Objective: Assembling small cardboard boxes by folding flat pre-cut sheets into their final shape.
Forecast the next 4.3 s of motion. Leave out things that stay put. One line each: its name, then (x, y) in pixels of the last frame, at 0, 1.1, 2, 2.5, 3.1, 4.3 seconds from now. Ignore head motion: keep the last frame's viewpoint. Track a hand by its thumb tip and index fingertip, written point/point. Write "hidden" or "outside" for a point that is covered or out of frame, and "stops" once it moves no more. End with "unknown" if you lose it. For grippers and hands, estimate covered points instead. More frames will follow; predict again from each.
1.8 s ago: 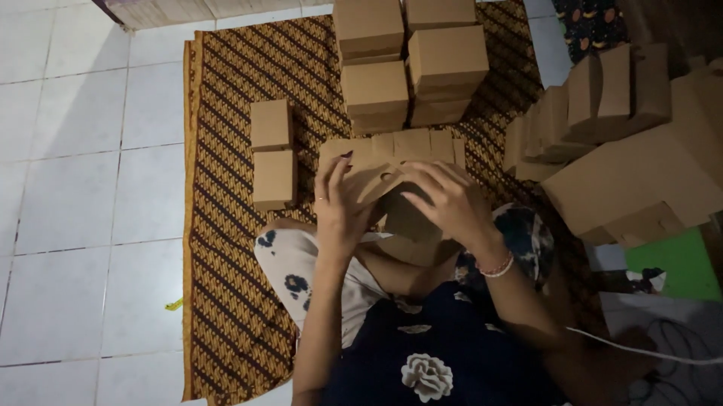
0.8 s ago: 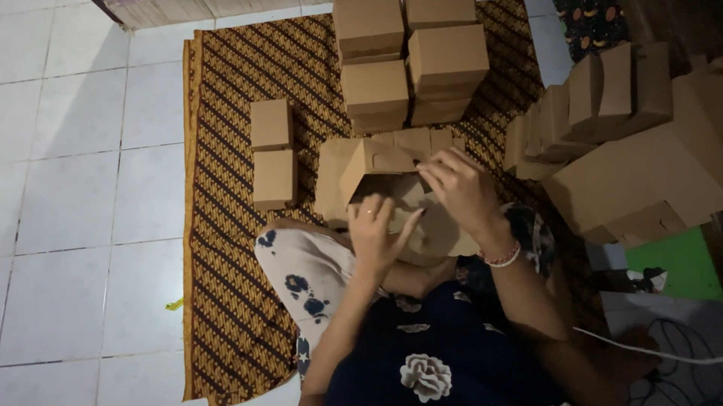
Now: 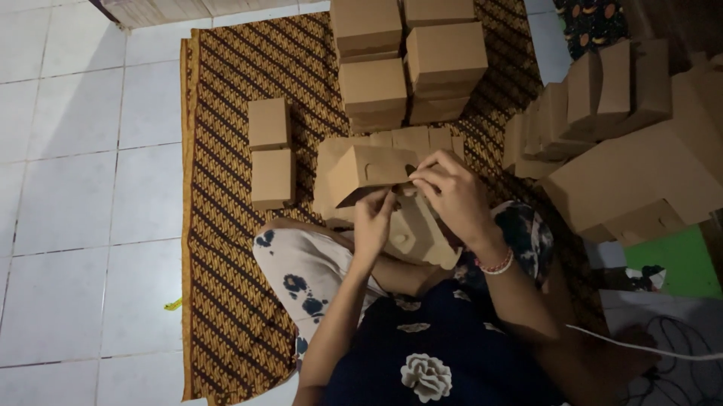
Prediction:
brown cardboard box: (398, 201) (401, 200) (401, 200) (396, 196) (381, 199) (386, 196)
left hand: (394, 193)/(405, 204) (396, 189)/(405, 201) (401, 184)/(412, 200) (393, 187)/(401, 196) (366, 181)/(373, 207) (384, 210)/(374, 195)
right hand: (415, 178)/(416, 178) (413, 175)/(415, 179) (412, 182)/(418, 184) (413, 186)/(413, 186) (410, 218)/(412, 196) (413, 191)/(417, 193)

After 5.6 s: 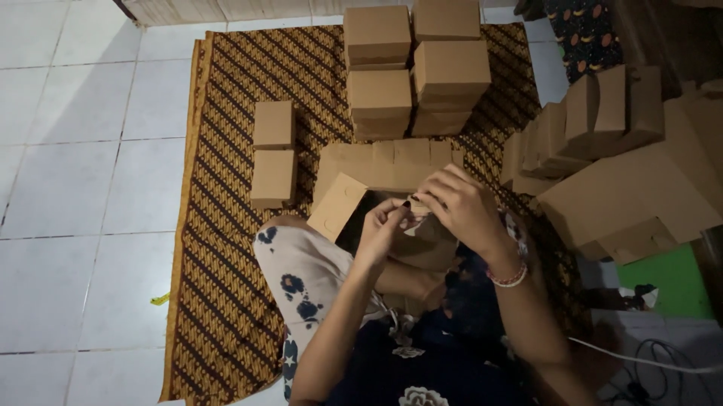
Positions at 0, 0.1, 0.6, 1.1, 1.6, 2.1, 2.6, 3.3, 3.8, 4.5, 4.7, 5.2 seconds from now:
brown cardboard box: (382, 217) (382, 217) (385, 218) (391, 222) (391, 210) (407, 205) (412, 201) (428, 176) (403, 188) (403, 195) stops
left hand: (408, 207)/(415, 210) (406, 207)/(413, 211) (407, 205)/(413, 207) (408, 205)/(412, 209) (397, 198)/(394, 200) (362, 194)/(360, 201) (360, 192)/(362, 192) (314, 217)/(313, 196) (338, 230)/(354, 220) (371, 225)/(349, 213) (373, 220)/(348, 212) (373, 217)/(345, 209)
right hand: (416, 189)/(428, 193) (415, 188)/(428, 191) (412, 196)/(422, 198) (415, 198)/(420, 194) (416, 212)/(410, 201) (443, 214)/(476, 176) (461, 195)/(449, 150) (492, 168)/(511, 150) (470, 180)/(487, 160) (468, 201)/(471, 168) (462, 211)/(458, 178) (460, 212)/(454, 181)

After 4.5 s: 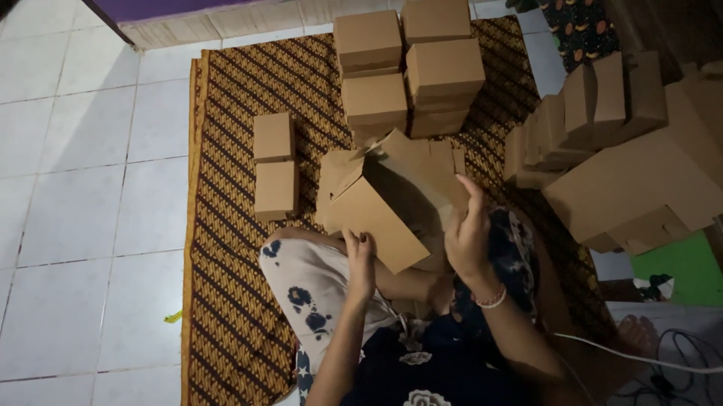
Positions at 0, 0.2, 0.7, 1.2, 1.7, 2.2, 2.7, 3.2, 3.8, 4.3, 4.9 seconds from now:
brown cardboard box: (395, 203) (394, 205) (391, 208) (385, 209) (382, 208) (371, 205) (380, 207) (397, 215) stops
left hand: (367, 234)/(345, 223) (367, 229)/(344, 222) (366, 227)/(340, 220) (362, 226)/(335, 214) (366, 217)/(328, 202) (346, 210)/(321, 206) (367, 219)/(334, 213) (344, 201)/(325, 178) (340, 193)/(339, 192) (337, 186)/(337, 190) (345, 189)/(347, 180)
right hand: (459, 205)/(458, 173) (455, 215)/(447, 184) (452, 216)/(443, 186) (443, 220)/(423, 188) (424, 254)/(412, 190) (419, 238)/(412, 190) (406, 255)/(414, 196) (420, 249)/(438, 198) (421, 253)/(437, 202) (421, 255)/(439, 202) (421, 258)/(444, 204)

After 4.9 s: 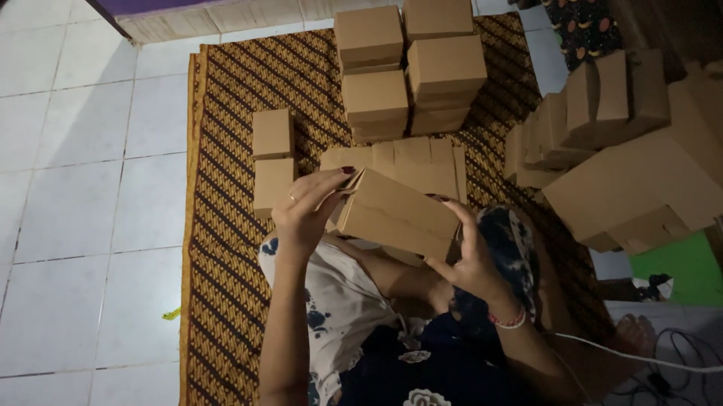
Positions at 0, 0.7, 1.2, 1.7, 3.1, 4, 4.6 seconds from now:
brown cardboard box: (398, 214) (400, 219) (410, 198) (391, 197) (365, 90) (368, 79) (372, 81)
left hand: (345, 186)/(346, 177) (338, 193)/(351, 188) (372, 255)/(364, 187) (341, 208)/(329, 181) (395, 254)/(391, 242) (391, 255)/(387, 248) (391, 259)/(387, 250)
right hand: (420, 256)/(444, 202) (423, 259)/(444, 204) (435, 228)/(453, 200) (429, 230)/(422, 216) (397, 91)/(404, 95) (401, 84)/(400, 92) (429, 191)/(433, 191)

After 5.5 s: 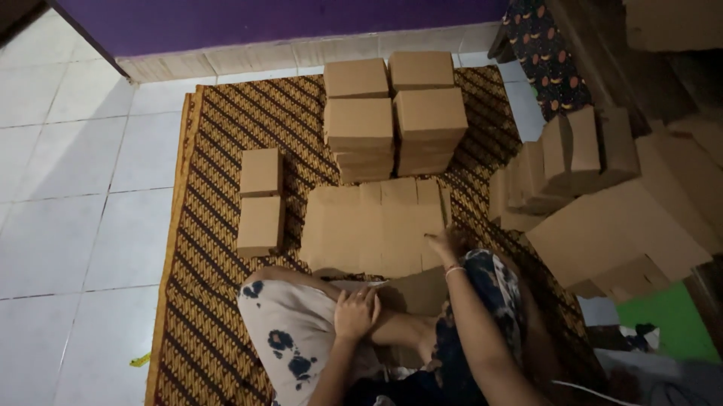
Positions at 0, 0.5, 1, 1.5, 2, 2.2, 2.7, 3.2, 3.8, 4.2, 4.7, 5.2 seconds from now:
pre-cut cardboard box sheet: (374, 228) (376, 227) (374, 229) (377, 231) (373, 229) (374, 228) (360, 253) (366, 265) (381, 282) (377, 273) (388, 256) (367, 244)
left hand: (376, 298)/(371, 288) (377, 298)/(374, 288) (378, 299)/(374, 288) (379, 298)/(377, 292) (380, 298)/(378, 291) (380, 297)/(379, 290) (409, 284)/(376, 261) (345, 294)/(345, 270) (349, 309)/(368, 274) (348, 293)/(348, 293) (384, 275)/(379, 259) (396, 272)/(397, 256)
right hand: (426, 234)/(452, 225) (444, 230)/(445, 233) (433, 231)/(444, 231) (433, 230)/(437, 233) (440, 227)/(440, 230) (440, 223)/(437, 223) (425, 284)/(417, 271) (419, 282)/(405, 263) (425, 259)/(421, 250) (421, 255)/(420, 251) (451, 235)/(451, 238) (420, 245)/(427, 251)

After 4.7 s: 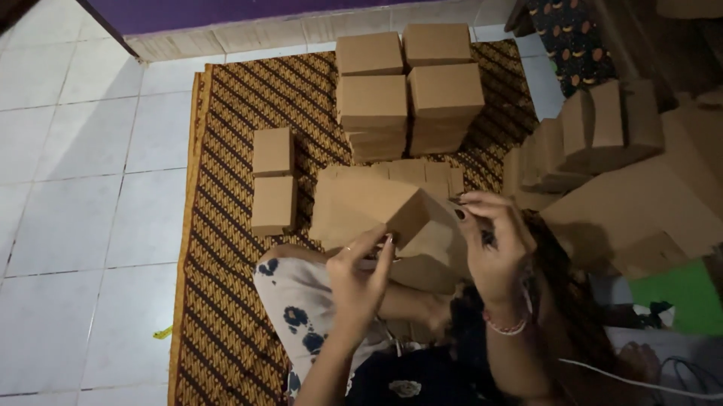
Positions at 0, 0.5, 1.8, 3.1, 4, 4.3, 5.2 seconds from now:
pre-cut cardboard box sheet: (398, 223) (376, 212) (379, 210) (383, 213) (382, 191) (380, 208) (376, 228)
left hand: (393, 243)/(388, 227) (405, 240)/(407, 224) (409, 239)/(403, 217) (397, 248)/(397, 240) (421, 253)/(421, 240) (415, 233)/(412, 216) (422, 215)/(422, 227)
right hand: (462, 202)/(462, 206) (431, 212)/(437, 219) (420, 220)/(425, 226) (512, 194)/(505, 172) (413, 250)/(413, 250) (439, 209)/(430, 209) (435, 210)/(439, 209)

